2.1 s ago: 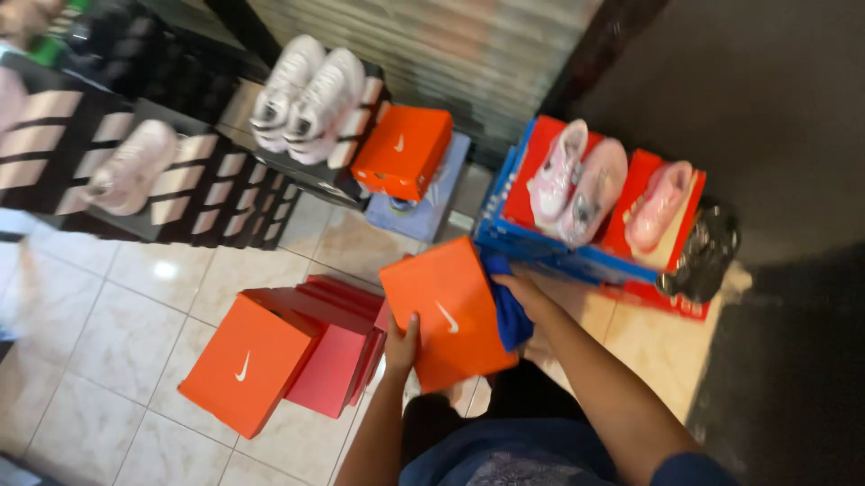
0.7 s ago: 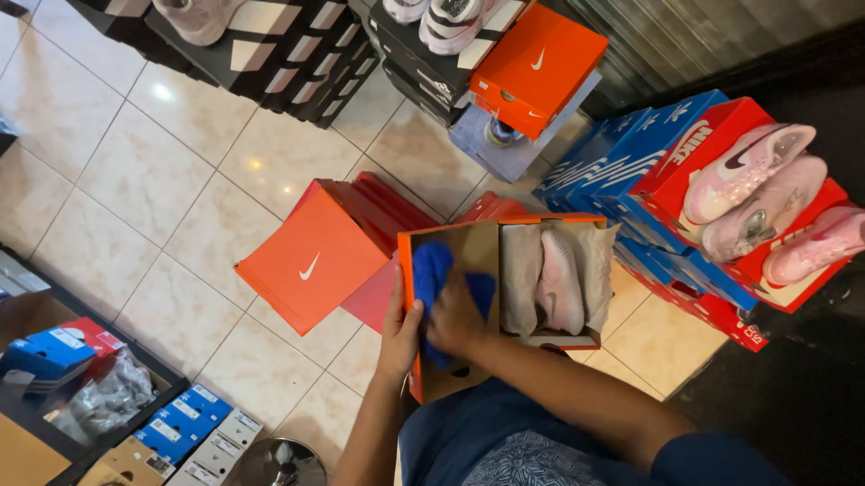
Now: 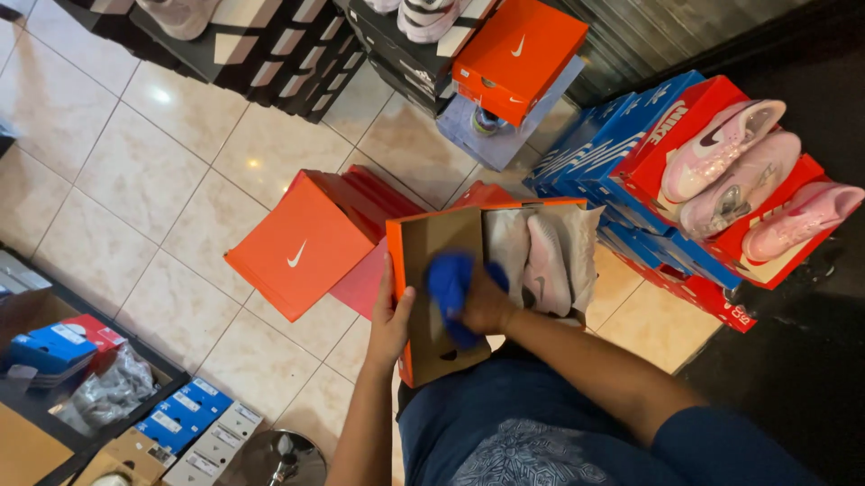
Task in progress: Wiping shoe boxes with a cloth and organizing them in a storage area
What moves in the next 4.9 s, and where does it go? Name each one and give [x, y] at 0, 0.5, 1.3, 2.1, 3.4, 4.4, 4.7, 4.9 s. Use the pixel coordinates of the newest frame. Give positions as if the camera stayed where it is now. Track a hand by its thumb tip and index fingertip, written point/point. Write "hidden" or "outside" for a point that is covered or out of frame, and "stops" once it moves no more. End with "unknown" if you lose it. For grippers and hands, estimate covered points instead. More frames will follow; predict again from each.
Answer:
blue cloth: [456, 289] [472, 317] [655, 328] [674, 420] [595, 485] [618, 443] [624, 452] [629, 450]
orange Nike shoe box: [487, 283] [504, 288] [544, 254] [672, 310] [654, 450] [692, 476] [713, 467] [714, 452]
left hand: [409, 287]/[387, 251] [433, 292]/[408, 251] [541, 262]/[496, 240] [668, 295]/[616, 258] [651, 438]/[650, 408] [686, 454]/[679, 430] [697, 450]/[688, 426] [694, 435]/[688, 414]
right hand: [445, 310]/[443, 293] [494, 333]/[487, 312] [639, 303]/[634, 279] [691, 381]/[668, 364] [617, 478]/[610, 479] [637, 454]/[629, 449] [644, 456]/[634, 452] [651, 453]/[640, 450]

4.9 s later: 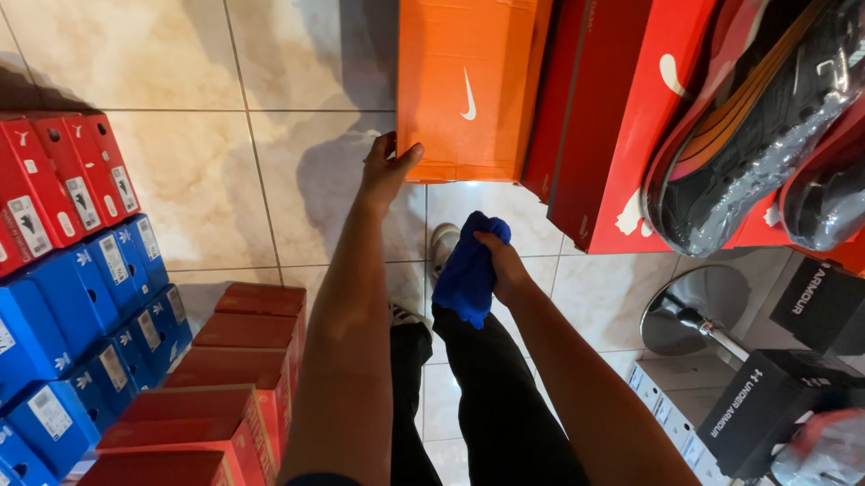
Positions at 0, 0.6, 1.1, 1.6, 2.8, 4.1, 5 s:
blue cloth: [468, 271] [478, 311] outside outside outside outside outside
orange Nike shoe box: [469, 90] [460, 138] [450, 174] stops
left hand: [428, 144]/[401, 130] [376, 204]/[371, 194] outside outside outside outside outside
right hand: [470, 234]/[473, 234] [475, 281]/[481, 278] outside outside outside outside outside

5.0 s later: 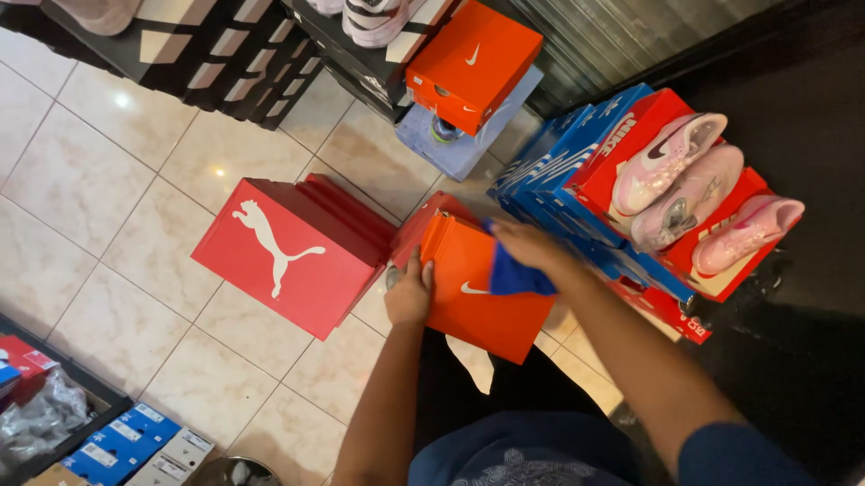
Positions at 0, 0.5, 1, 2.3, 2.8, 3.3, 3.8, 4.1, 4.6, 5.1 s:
blue cloth: [515, 270] [532, 282] [518, 288] [562, 295] [563, 376] [408, 286] [409, 271] [395, 324] [484, 343] [475, 339]
orange Nike shoe box: [484, 288] [491, 289] [495, 287] [532, 279] [508, 287] [453, 291] [448, 289] [449, 292] [442, 288] [439, 292]
left hand: [432, 262]/[419, 246] [435, 261]/[422, 247] [433, 261]/[425, 247] [453, 252]/[444, 238] [442, 261]/[426, 238] [401, 274]/[385, 245] [399, 228]/[400, 225] [366, 308]/[366, 297] [448, 334]/[439, 326] [432, 331]/[425, 319]
right hand: [496, 223]/[493, 223] [519, 239]/[526, 236] [493, 308]/[493, 281] [564, 269]/[592, 256] [572, 349]/[571, 342] [454, 314]/[479, 252] [458, 323]/[478, 248] [463, 325]/[484, 248] [466, 291]/[477, 227] [459, 292]/[474, 230]

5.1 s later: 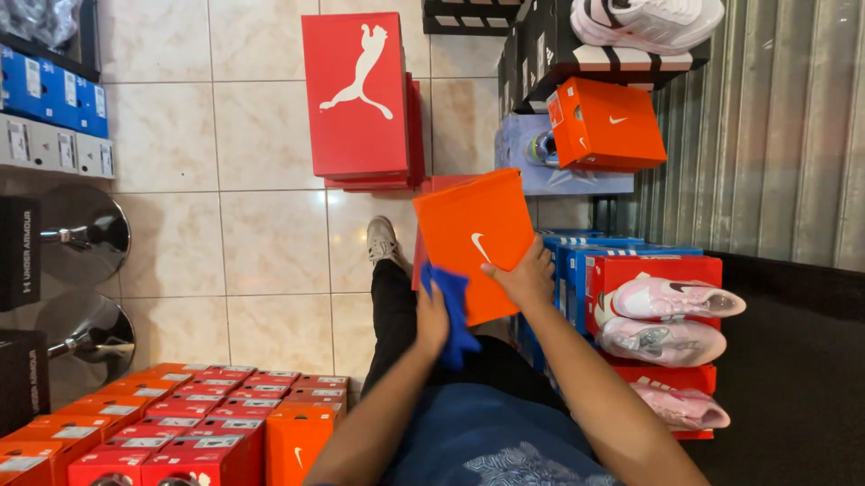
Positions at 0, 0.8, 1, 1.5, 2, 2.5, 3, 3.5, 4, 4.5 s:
blue cloth: [451, 313] [489, 253] [479, 258] [464, 250] [547, 294] [620, 307] [596, 288] [548, 285] [545, 274] [569, 286]
orange Nike shoe box: [478, 247] [480, 241] [483, 239] [485, 252] [487, 255] [547, 245] [547, 245] [552, 256] [549, 262] [535, 276]
left hand: [431, 274]/[429, 263] [502, 276]/[503, 256] [435, 239]/[427, 217] [427, 231]/[413, 211] [433, 235]/[414, 215] [604, 292]/[610, 239] [568, 235]/[573, 218] [535, 248]/[541, 219] [583, 296]/[598, 266] [604, 319]/[631, 313]
right hand: [485, 266]/[538, 237] [519, 261]/[540, 232] [476, 285]/[479, 245] [466, 274]/[463, 254] [558, 293]/[559, 270] [618, 329]/[640, 295] [632, 336]/[648, 276] [614, 323]/[610, 282] [598, 338]/[621, 275] [611, 365]/[618, 299]

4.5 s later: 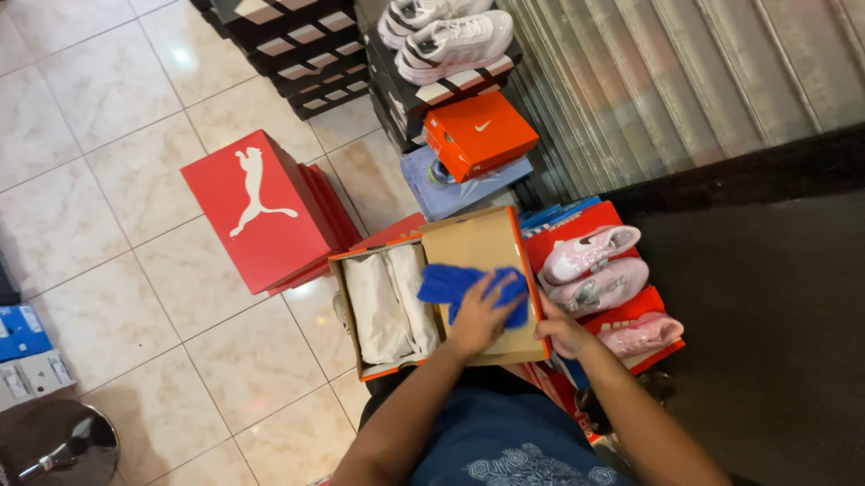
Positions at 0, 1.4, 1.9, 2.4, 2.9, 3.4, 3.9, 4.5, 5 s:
blue cloth: [470, 292] [457, 284] [436, 284] [436, 268] [432, 259] [305, 362] [294, 309] [322, 343] [386, 433]
orange Nike shoe box: [435, 297] [431, 309] [431, 305] [430, 313] [441, 309] [381, 303] [403, 312] [459, 398] outside
left hand: [509, 306]/[525, 291] [517, 311]/[509, 289] [483, 304]/[483, 293] [482, 269]/[484, 253] [472, 270]/[476, 250] [315, 332]/[326, 328] [344, 303]/[339, 275] [368, 356]/[383, 348] [434, 453]/[448, 419]
right hand: [536, 339]/[521, 282] [535, 344]/[514, 293] [537, 340]/[517, 291] [535, 342]/[515, 298] [538, 346]/[520, 297] [446, 375]/[457, 309] [381, 373]/[397, 341] [458, 417]/[489, 404] outside

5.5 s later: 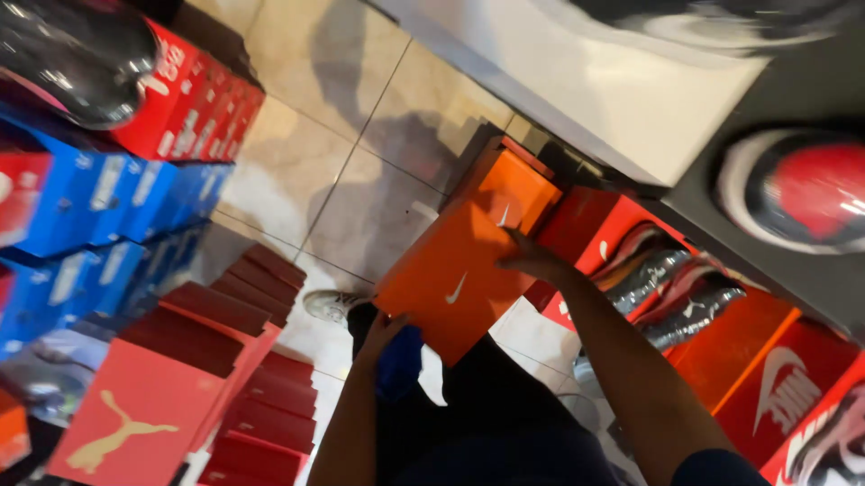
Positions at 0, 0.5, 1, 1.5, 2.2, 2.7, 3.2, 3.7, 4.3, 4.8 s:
blue cloth: [399, 362] [484, 272] [477, 267] [486, 272] [369, 406] [219, 446] [178, 463] outside outside outside
orange Nike shoe box: [456, 283] [505, 195] [492, 192] [504, 195] [441, 327] hidden hidden hidden hidden hidden
small orange Nike shoe box: [11, 429] [11, 429] [11, 429] [11, 429] [11, 429] [11, 429] [50, 436] outside outside outside
left hand: [417, 309]/[399, 296] [491, 236]/[465, 221] [485, 228]/[462, 222] [495, 234]/[466, 226] [312, 427]/[320, 399] outside [46, 477]/[106, 461] outside outside outside
right hand: [492, 259]/[500, 225] [533, 182]/[551, 168] [529, 178]/[543, 159] [545, 177]/[561, 160] [398, 398]/[402, 351] [223, 464]/[214, 417] [179, 474]/[162, 435] outside outside outside

